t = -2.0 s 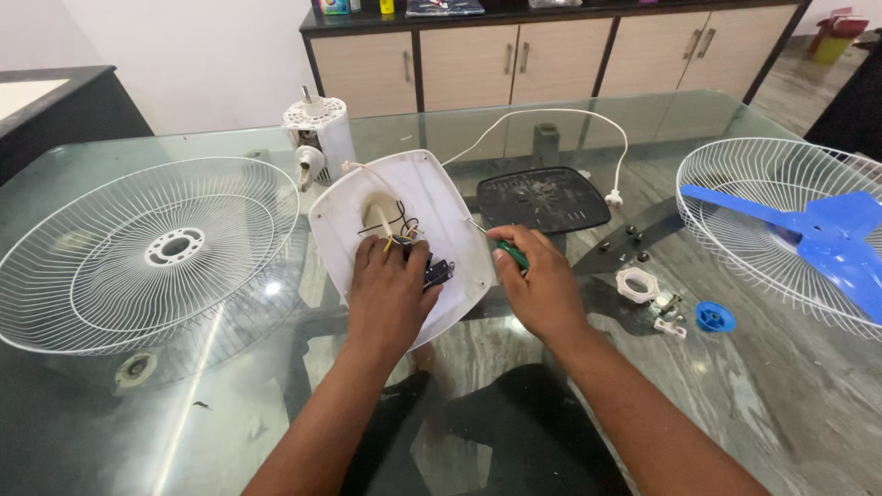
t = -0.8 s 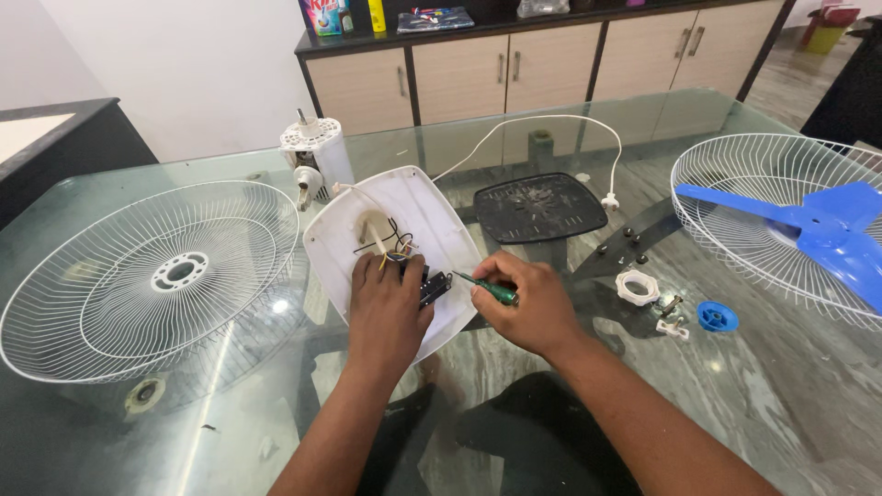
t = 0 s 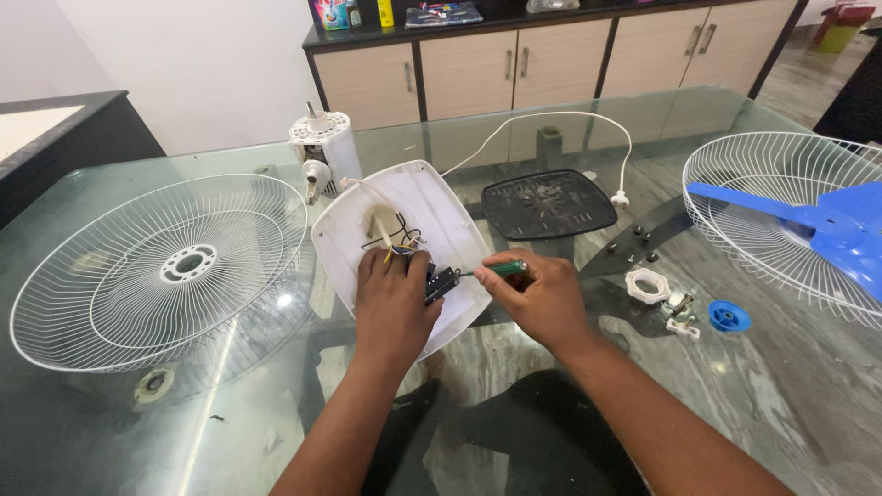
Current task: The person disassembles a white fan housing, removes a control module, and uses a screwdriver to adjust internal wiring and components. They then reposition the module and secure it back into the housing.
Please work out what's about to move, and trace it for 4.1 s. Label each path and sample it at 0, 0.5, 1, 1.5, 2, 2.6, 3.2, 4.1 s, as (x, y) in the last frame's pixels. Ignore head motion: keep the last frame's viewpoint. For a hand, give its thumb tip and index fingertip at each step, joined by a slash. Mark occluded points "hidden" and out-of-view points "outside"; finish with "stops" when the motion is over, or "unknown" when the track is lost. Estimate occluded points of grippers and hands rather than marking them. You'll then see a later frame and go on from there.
green-handled screwdriver: (496, 269) (495, 268) (494, 270) (493, 270) (487, 279) (488, 270) (486, 279) (495, 287)

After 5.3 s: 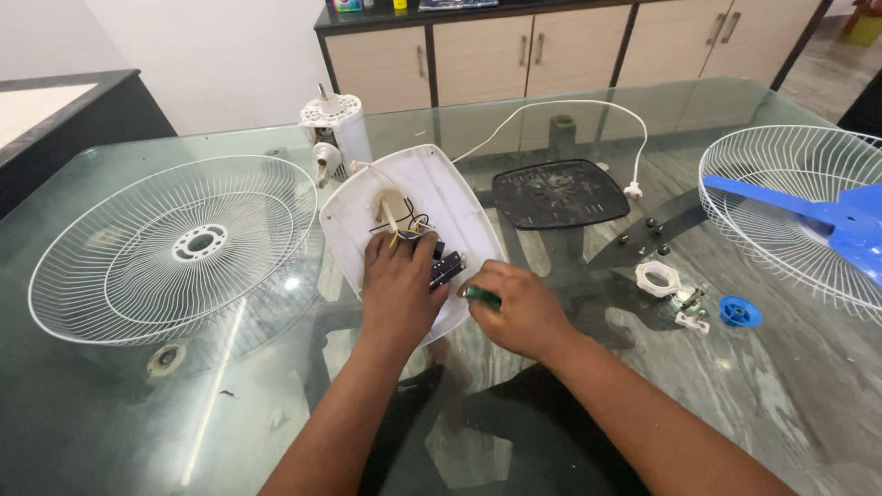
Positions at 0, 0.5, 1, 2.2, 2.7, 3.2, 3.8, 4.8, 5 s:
green-handled screwdriver: (477, 293) (441, 343) (442, 343) (611, 217) (623, 222) (635, 200) (484, 286) (458, 302) (458, 302)
black switch module with blue buttons: (444, 270) (443, 269) (440, 270) (435, 268) (442, 268) (441, 269) (442, 273) (431, 284) (431, 285)
small black capacitor: (437, 249) (437, 248) (432, 251) (426, 247) (432, 248) (433, 250) (414, 235) (397, 243) (398, 244)
left hand: (445, 288)/(433, 236) (441, 286)/(430, 234) (441, 287)/(430, 238) (443, 281)/(432, 236) (448, 281)/(435, 233) (455, 275)/(436, 237) (428, 240)/(416, 224) (384, 235)/(382, 228) (387, 236)/(382, 227)
right hand: (476, 302)/(467, 294) (450, 355)/(434, 331) (449, 351)/(437, 334) (599, 238)/(605, 231) (624, 243)/(623, 235) (607, 200)/(614, 196) (479, 286)/(463, 258) (462, 293)/(441, 264) (470, 291)/(442, 265)

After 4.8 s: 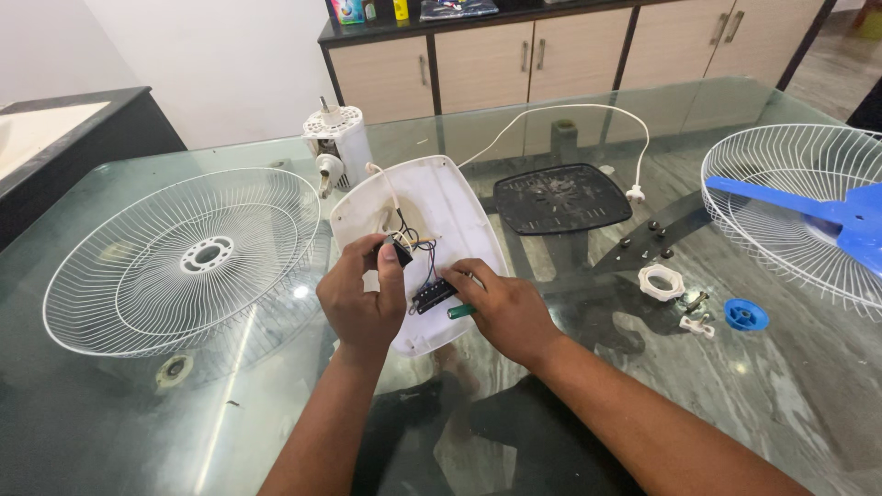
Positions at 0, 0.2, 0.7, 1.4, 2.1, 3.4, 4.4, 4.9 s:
white plastic fan base housing: (420, 251) (420, 251) (420, 251) (420, 251) (420, 251) (424, 253) (438, 246) (419, 246)
green-handled screwdriver: (462, 311) (461, 312) (466, 314) (469, 315) (477, 308) (498, 292) (558, 273) (510, 310)
black switch module with blue buttons: (434, 293) (434, 295) (438, 296) (444, 293) (445, 297) (459, 277) (516, 235) (463, 278)
small black capacitor: (400, 254) (401, 254) (404, 253) (416, 261) (432, 278) (454, 256) (466, 258) hidden
left hand: (386, 246)/(384, 239) (388, 247)/(384, 238) (391, 246)/(386, 236) (420, 261)/(404, 243) (377, 262)/(361, 233) (371, 251)/(348, 221) (376, 251)/(354, 213) (433, 280)/(440, 220)
right hand: (465, 302)/(444, 274) (474, 300)/(445, 275) (478, 300)/(447, 272) (481, 304)/(448, 273) (470, 310)/(453, 271) (491, 283)/(478, 252) (528, 241)/(546, 213) (478, 288)/(492, 250)

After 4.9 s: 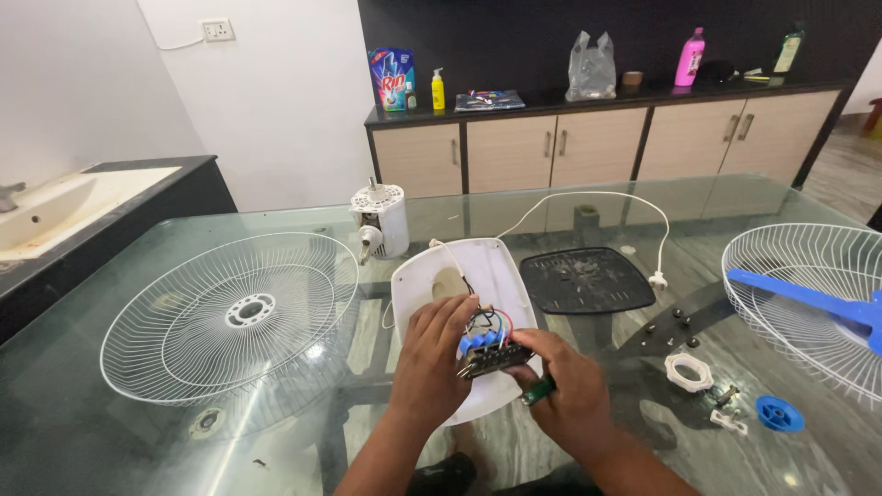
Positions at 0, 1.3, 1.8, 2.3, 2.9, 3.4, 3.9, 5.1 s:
white plastic fan base housing: (464, 320) (464, 320) (445, 338) (443, 339) (475, 327) (480, 326) (464, 337) (490, 336)
green-handled screwdriver: (539, 391) (534, 371) (537, 350) (537, 352) (578, 328) (592, 322) (573, 332) (586, 329)
black switch module with blue buttons: (493, 355) (448, 324) (334, 299) (292, 301) (388, 366) (370, 383) stops
small black capacitor: hidden (424, 363) (320, 329) (272, 317) (340, 331) (392, 400) (442, 428) (377, 400)
left hand: (464, 355)/(475, 299) (449, 326)/(433, 293) (341, 293)/(336, 289) (290, 284)/(306, 284) (367, 317)/(361, 344) (353, 319)/(358, 297) (451, 351)/(417, 371) (395, 359)/(399, 349)
right hand: (508, 367)/(523, 330) (494, 364)/(501, 311) (522, 352)/(531, 333) (526, 352)/(523, 327) (556, 317)/(563, 314) (564, 308)/(572, 312) (537, 327)/(556, 322) (563, 318)/(575, 320)

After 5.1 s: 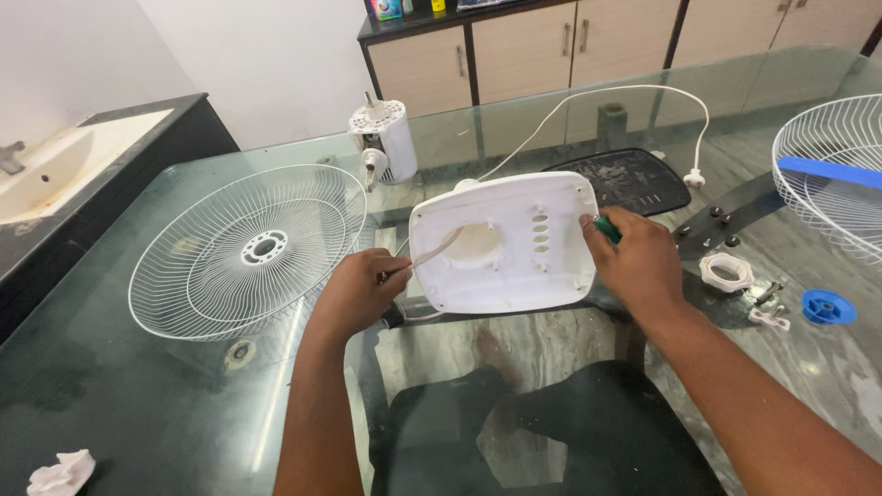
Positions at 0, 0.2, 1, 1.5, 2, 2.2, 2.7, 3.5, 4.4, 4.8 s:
green-handled screwdriver: (606, 229) (603, 229) (605, 229) (620, 228) (585, 246) (557, 245) (569, 233) (562, 236) (556, 249) (557, 244)
left hand: (406, 275)/(410, 266) (404, 267)/(408, 256) (404, 268)/(412, 247) (402, 268)/(407, 241) (372, 238)/(364, 219) (376, 235)/(367, 221) (507, 297)/(505, 262) (489, 285)/(491, 259) stops
right hand: (581, 219)/(594, 221) (578, 222)/(590, 216) (576, 220)/(586, 211) (585, 211)/(598, 193) (564, 231)/(560, 218) (541, 243)/(553, 228) (554, 234)/(565, 222) (551, 243)/(551, 221) (546, 252)/(548, 239) (545, 246)/(550, 238)

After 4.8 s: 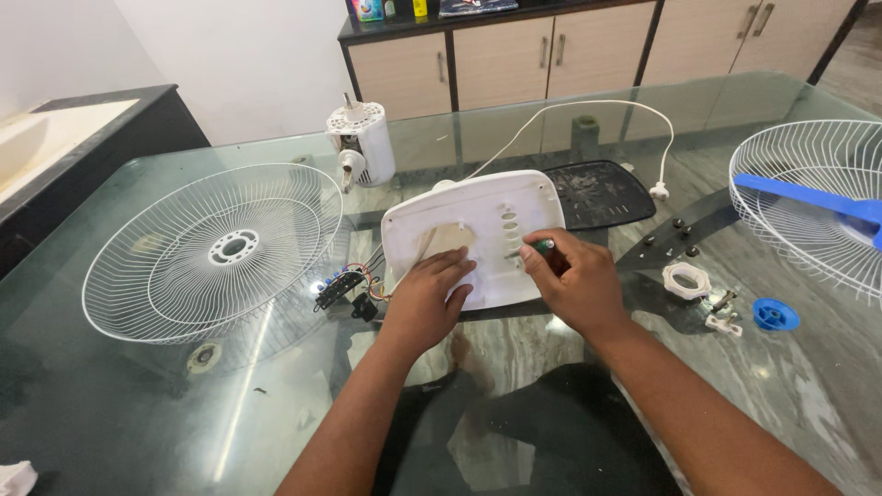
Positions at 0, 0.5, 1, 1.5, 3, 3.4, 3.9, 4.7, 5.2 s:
green-handled screwdriver: (535, 248) (565, 225) (581, 222) (579, 218) (544, 243) (545, 230) (546, 228) (547, 228) (529, 243)
right hand: (523, 250)/(528, 241) (560, 229)/(561, 215) (570, 219)/(574, 209) (571, 222)/(576, 209) (533, 243)/(537, 239) (537, 237)/(542, 220) (540, 237)/(545, 217) (543, 237)/(546, 221) (523, 251)/(524, 230)

